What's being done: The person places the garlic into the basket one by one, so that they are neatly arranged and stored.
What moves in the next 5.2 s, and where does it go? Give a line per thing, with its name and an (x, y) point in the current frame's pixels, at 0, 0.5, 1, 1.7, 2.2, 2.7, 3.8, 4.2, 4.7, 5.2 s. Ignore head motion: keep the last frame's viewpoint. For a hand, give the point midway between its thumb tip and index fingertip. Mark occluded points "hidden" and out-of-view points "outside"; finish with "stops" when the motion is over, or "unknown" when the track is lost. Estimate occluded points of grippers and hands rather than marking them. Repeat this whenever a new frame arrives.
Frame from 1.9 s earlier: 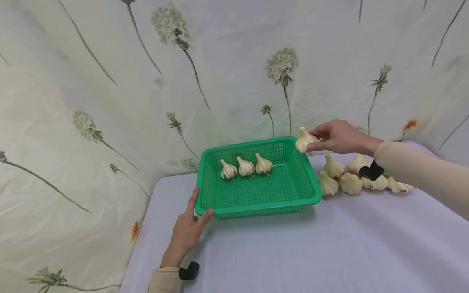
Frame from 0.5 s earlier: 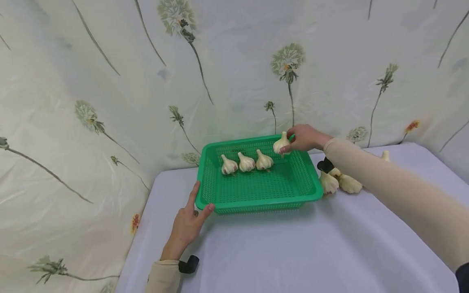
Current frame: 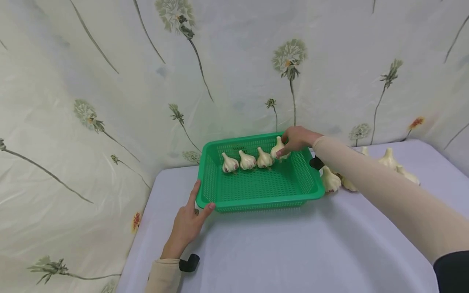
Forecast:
white garlic bulb: (331, 181) (331, 181) (331, 181) (331, 181) (331, 181) (331, 181) (331, 181) (331, 182) (331, 181) (334, 166)
right hand: (287, 148) (288, 150) (290, 155) (289, 155) (293, 145) (331, 148) (336, 184) (338, 188) (335, 182) (340, 167)

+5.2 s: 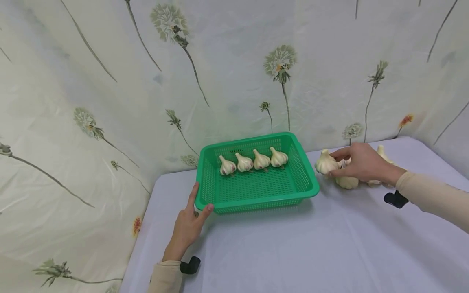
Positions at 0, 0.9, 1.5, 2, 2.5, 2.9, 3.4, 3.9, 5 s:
white garlic bulb: (326, 164) (305, 144) (278, 149) (252, 159) (241, 163) (232, 168) (226, 173) (224, 179) (225, 179)
right hand: (333, 166) (315, 147) (288, 150) (263, 159) (251, 163) (243, 167) (237, 171) stops

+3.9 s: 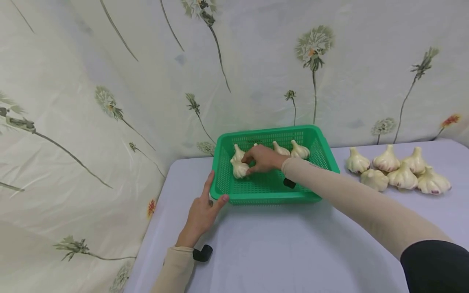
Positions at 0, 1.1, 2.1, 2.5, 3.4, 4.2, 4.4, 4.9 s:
white garlic bulb: (374, 180) (374, 180) (374, 180) (374, 180) (374, 177) (377, 156) (374, 143) (348, 132)
right hand: (252, 167) (256, 166) (354, 158) (378, 176) (375, 179) (378, 158) (375, 147) (352, 135)

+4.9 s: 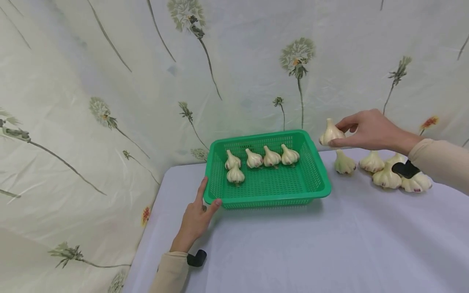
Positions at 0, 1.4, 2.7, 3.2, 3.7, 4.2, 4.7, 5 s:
white garlic bulb: (332, 135) (260, 163) (257, 172) (256, 172) (258, 178) stops
right hand: (337, 139) (268, 163) (266, 173) (265, 171) (285, 155) (351, 145) (391, 169) (393, 177)

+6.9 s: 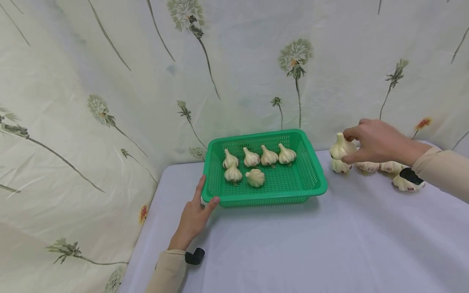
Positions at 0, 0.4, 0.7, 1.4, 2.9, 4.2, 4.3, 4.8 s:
white garlic bulb: (342, 148) (313, 142) (293, 151) (276, 173) stops
right hand: (350, 154) (323, 148) (305, 154) (286, 175) (283, 176) (284, 174) (284, 173) (298, 157)

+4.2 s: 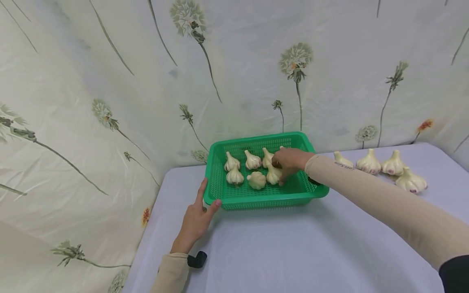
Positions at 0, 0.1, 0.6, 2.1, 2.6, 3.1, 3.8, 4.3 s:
white garlic bulb: (411, 181) (411, 181) hidden hidden hidden (402, 167) (343, 149) (303, 147)
right hand: (286, 177) (285, 176) (299, 160) unknown

